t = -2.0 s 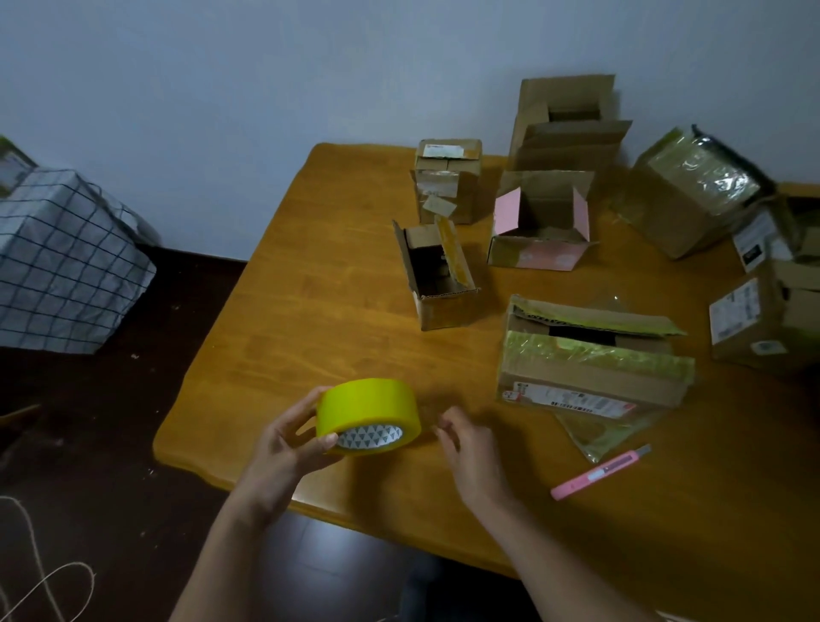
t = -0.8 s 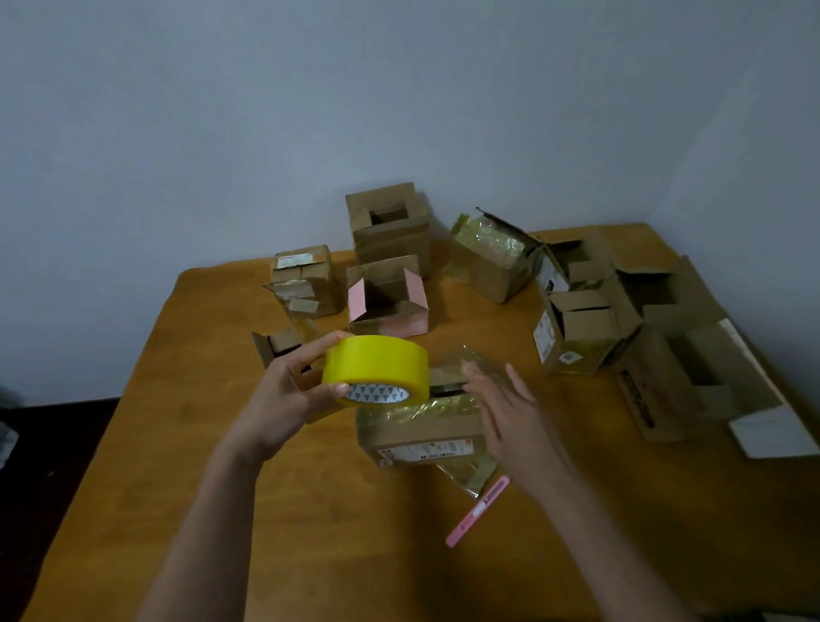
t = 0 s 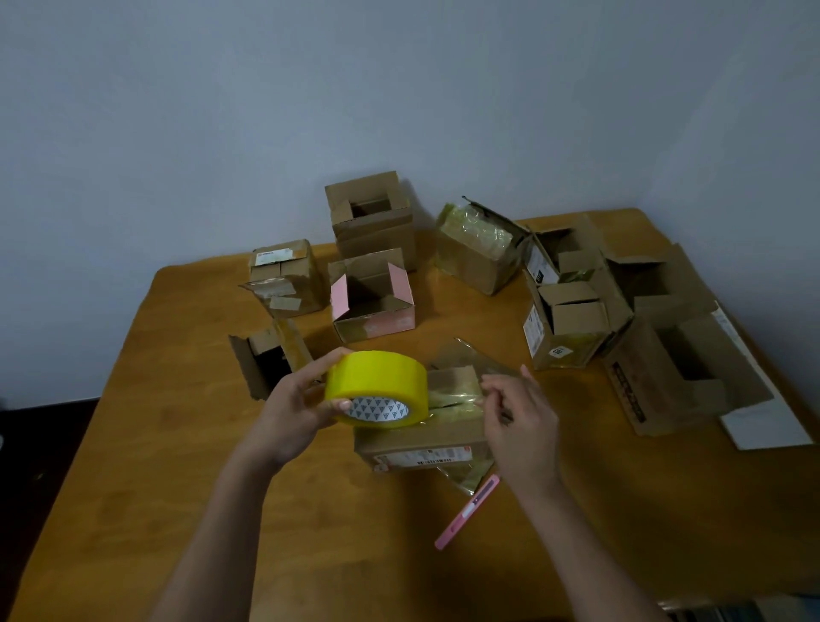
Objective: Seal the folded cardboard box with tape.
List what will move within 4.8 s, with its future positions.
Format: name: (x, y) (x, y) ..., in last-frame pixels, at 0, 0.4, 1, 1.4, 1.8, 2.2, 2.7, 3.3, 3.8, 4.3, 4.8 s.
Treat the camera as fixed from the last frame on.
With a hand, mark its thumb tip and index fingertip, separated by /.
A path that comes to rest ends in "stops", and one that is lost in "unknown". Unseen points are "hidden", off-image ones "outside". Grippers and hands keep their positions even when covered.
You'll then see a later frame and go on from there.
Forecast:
yellow tape roll: (377, 389) (390, 408) (435, 397) (438, 397) (452, 392) (463, 382) (463, 381) (463, 383) (470, 385) (477, 382) (467, 389)
long cardboard box with label and tape: (429, 423) (438, 431) (475, 420) (475, 420) (475, 420) (475, 420) (475, 420) (475, 420) (475, 420) (475, 420) (468, 423)
left hand: (360, 401)/(356, 349) (370, 418)/(368, 373) (414, 412)/(404, 365) (420, 412)/(408, 363) (429, 404)/(419, 359) (445, 394)/(432, 347) (448, 394)/(431, 348) (446, 396)/(431, 349) (448, 398)/(440, 348) (465, 397)/(449, 346) (434, 416)/(432, 372)
right hand: (494, 391)/(487, 387) (478, 421)/(469, 395) (518, 404)/(521, 375) (534, 397)/(531, 399) (537, 405)/(529, 395) (544, 394)/(530, 391) (543, 405)/(530, 387) (530, 395)/(537, 388) (530, 408)/(536, 399) (537, 414)/(529, 406) (524, 405)/(521, 393)

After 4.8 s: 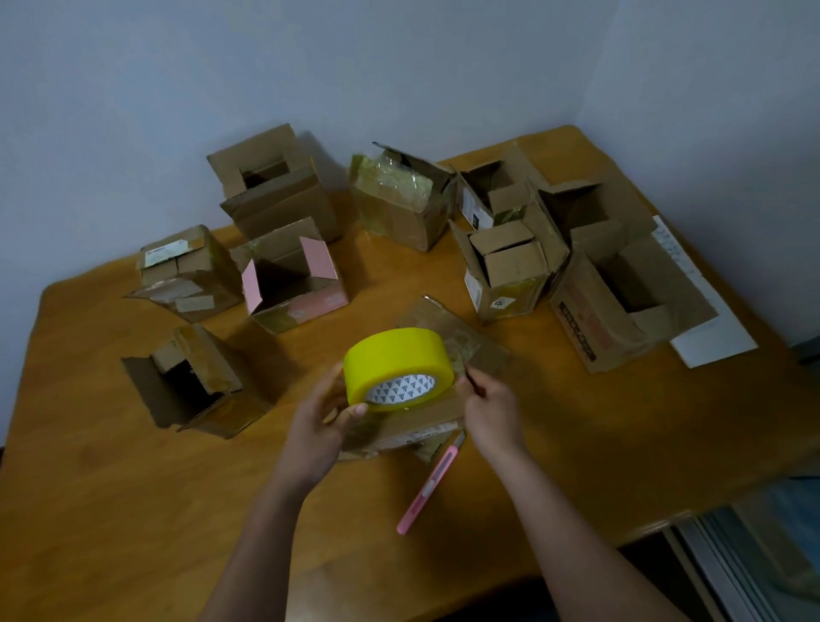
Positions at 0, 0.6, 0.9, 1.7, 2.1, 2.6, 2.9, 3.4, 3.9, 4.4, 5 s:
yellow tape roll: (398, 369) (346, 393) (347, 392) (282, 430) (291, 453) (296, 453) (299, 447) (298, 444) (305, 455) (328, 480) (303, 527)
long cardboard box with label and tape: (404, 407) (398, 405) (395, 406) (392, 404) (392, 404) (393, 402) (391, 402) (391, 397) (392, 387) (383, 379) (384, 382)
left hand: (365, 407)/(357, 358) (321, 419)/(316, 365) (326, 423)/(312, 376) (267, 447)/(241, 397) (278, 466)/(252, 422) (281, 471)/(263, 425) (284, 470)/(267, 425) (300, 451)/(281, 406) (302, 453)/(289, 435) (329, 463)/(324, 449) (317, 472)/(316, 472)
right hand: (464, 373)/(462, 359) (457, 367)/(448, 382) (443, 360)/(450, 395) (436, 364)/(453, 336) (437, 364)/(450, 340) (445, 393)/(433, 366) (403, 422)/(409, 387) (358, 429)/(376, 385) (346, 457)/(358, 402) (355, 452)/(350, 396) (323, 443)/(356, 383)

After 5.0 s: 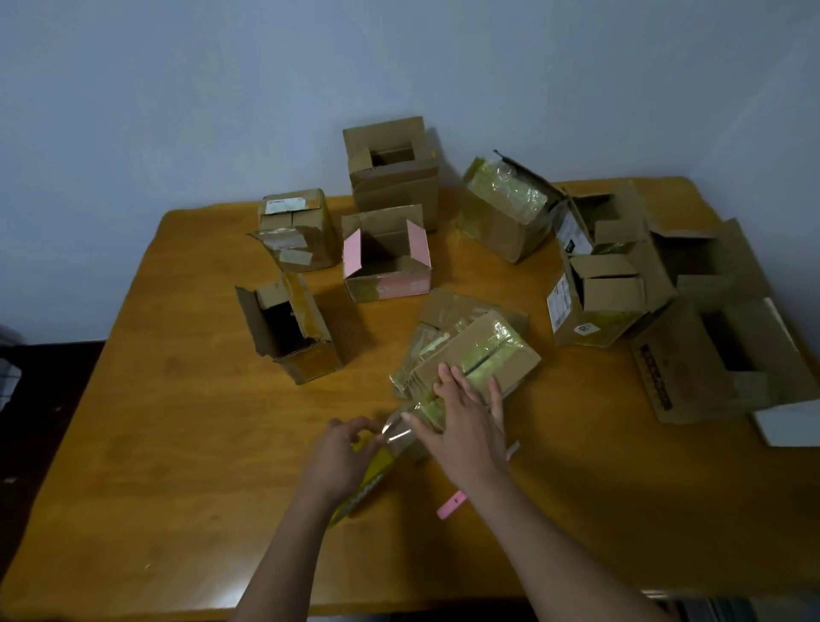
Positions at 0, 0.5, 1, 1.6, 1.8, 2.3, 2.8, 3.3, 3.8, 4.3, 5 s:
yellow tape roll: (363, 480) (367, 475) (363, 480) (363, 479) (363, 479) (361, 480) (354, 485) (354, 485) (344, 496) (296, 469) (274, 449)
pink utility knife: (466, 492) (466, 492) (476, 486) (444, 474) (437, 473) (442, 465) (463, 512) (488, 512) (477, 496) stops
left hand: (385, 434)/(384, 434) (388, 425)/(390, 427) (380, 426)/(383, 430) (382, 420)/(382, 434) (381, 420)/(381, 434) (380, 421)/(381, 433) (367, 428)/(369, 443) (364, 432)/(366, 445) (350, 445)/(356, 456) (280, 513)/(262, 457) (265, 463)/(284, 413)
right hand: (403, 409)/(438, 364) (412, 418)/(433, 371) (487, 487)/(466, 459) (429, 463)/(427, 448) (423, 465)/(419, 454) (425, 455)/(423, 448) (447, 489)/(441, 486) (503, 531)/(485, 497) (358, 448)/(363, 455) (335, 434)/(339, 452) (314, 438)/(335, 442)

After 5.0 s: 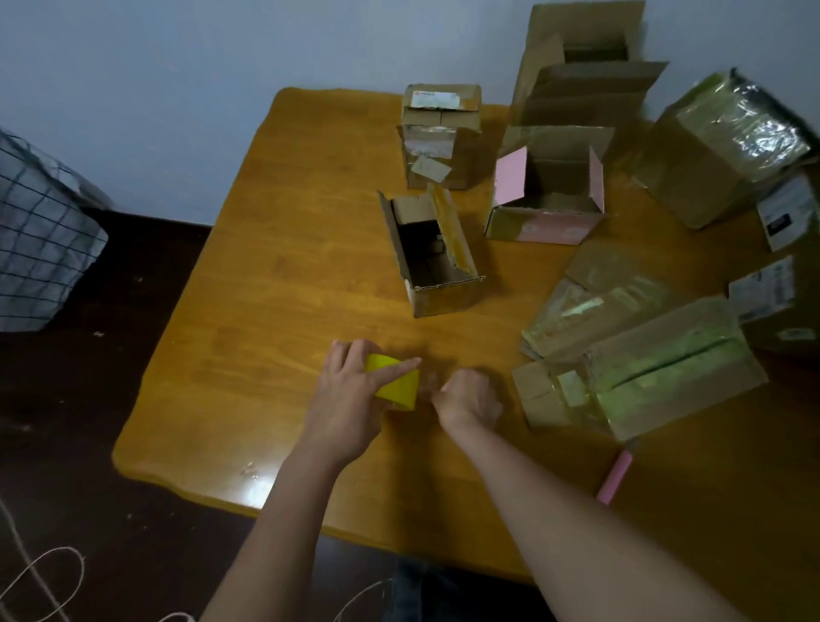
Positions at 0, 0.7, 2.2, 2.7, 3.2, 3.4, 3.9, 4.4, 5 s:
long cardboard box with label and tape: (673, 368) (678, 360) (660, 349) (656, 348) (655, 350) (664, 351) (652, 360) (679, 305) (691, 356)
left hand: (385, 398)/(416, 351) (601, 393)/(616, 409) (581, 350)/(579, 325) (590, 348)/(584, 341) (594, 335)/(582, 325) (583, 310)/(587, 354) (582, 331)/(576, 342) (601, 308)/(571, 280) (586, 303)/(572, 291)
right hand: (426, 380)/(444, 388) (722, 361)/(747, 326) (696, 349)/(725, 337) (694, 343)/(718, 340) (704, 337)/(700, 357) (688, 313)/(728, 357) (706, 329)/(702, 324) (731, 364)/(760, 313) (767, 339)/(727, 334)

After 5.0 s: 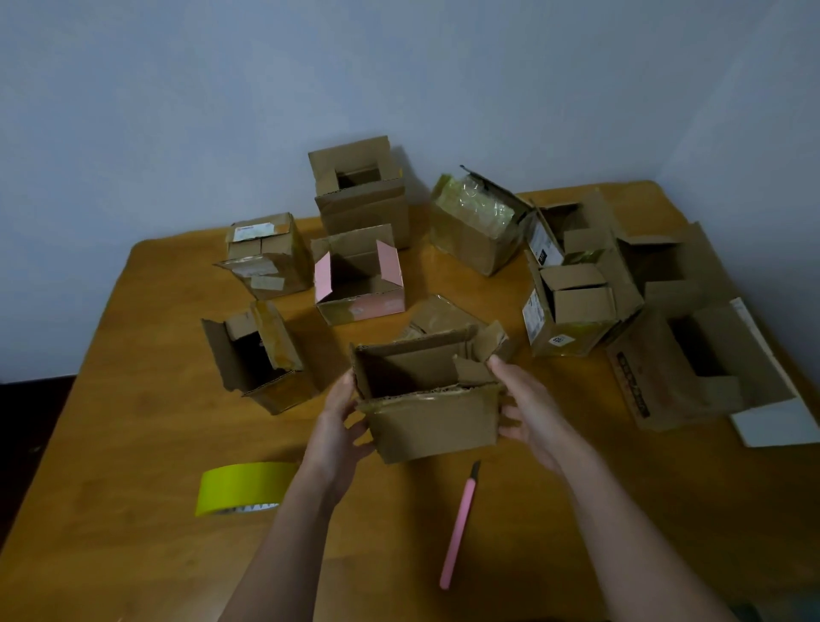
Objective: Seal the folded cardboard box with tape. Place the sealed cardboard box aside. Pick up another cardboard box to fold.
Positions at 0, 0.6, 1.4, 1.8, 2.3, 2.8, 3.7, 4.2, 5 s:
long cardboard box with label and tape: (428, 394) (440, 368) (413, 289) (419, 305) stops
small cardboard box with old tape: (442, 318) (442, 318) (442, 318) (458, 328) (453, 331) (377, 422) (365, 474) (376, 458) (381, 441)
open box with pink flaps: (359, 277) (359, 277) (355, 256) stops
left hand: (353, 374)/(359, 363) (365, 366)/(362, 349) (371, 312)/(360, 323) (415, 375)/(395, 369) (410, 376)/(409, 377) (336, 400)/(340, 414) (357, 450)/(358, 445) (365, 479)/(354, 446) (356, 446)/(345, 420)
right hand: (486, 363)/(482, 362) (503, 356)/(495, 353) (484, 389)/(504, 389) (469, 376)/(474, 376) (457, 356)/(475, 338) (424, 432)/(463, 350) (422, 443)/(430, 441) (424, 445)/(413, 407) (427, 437)/(424, 407)

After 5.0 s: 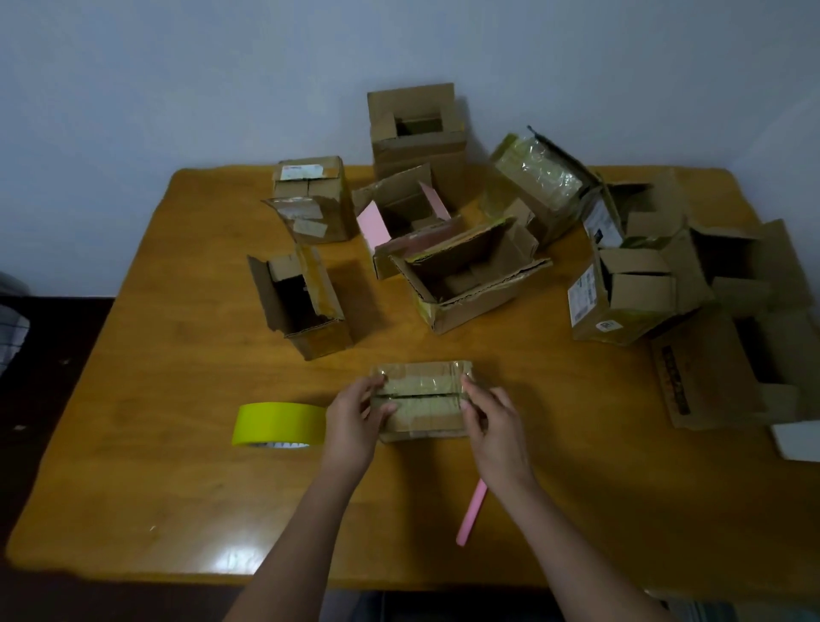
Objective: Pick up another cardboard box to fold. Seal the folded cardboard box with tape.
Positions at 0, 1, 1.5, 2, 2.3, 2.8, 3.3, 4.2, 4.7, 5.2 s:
yellow tape roll: (279, 425) (277, 426) (274, 419) (234, 379) (254, 349) (361, 367) (381, 376) (390, 377) (345, 380) (320, 411)
left hand: (391, 402)/(382, 375) (264, 443)/(250, 388) (247, 443)/(231, 398) (198, 408)/(175, 361) (221, 383)/(209, 332) (338, 378)/(319, 325) (357, 387)/(345, 334) (362, 396)/(350, 343) (314, 399)/(312, 345) (291, 431)/(286, 377)
right hand: (463, 403)/(462, 373) (310, 443)/(321, 391) (307, 433)/(313, 382) (315, 400)/(326, 377) (336, 371)/(323, 368) (486, 370)/(483, 372) (483, 385)/(479, 386) (426, 436)/(453, 371) (465, 423)/(462, 367) (463, 419)/(446, 364)

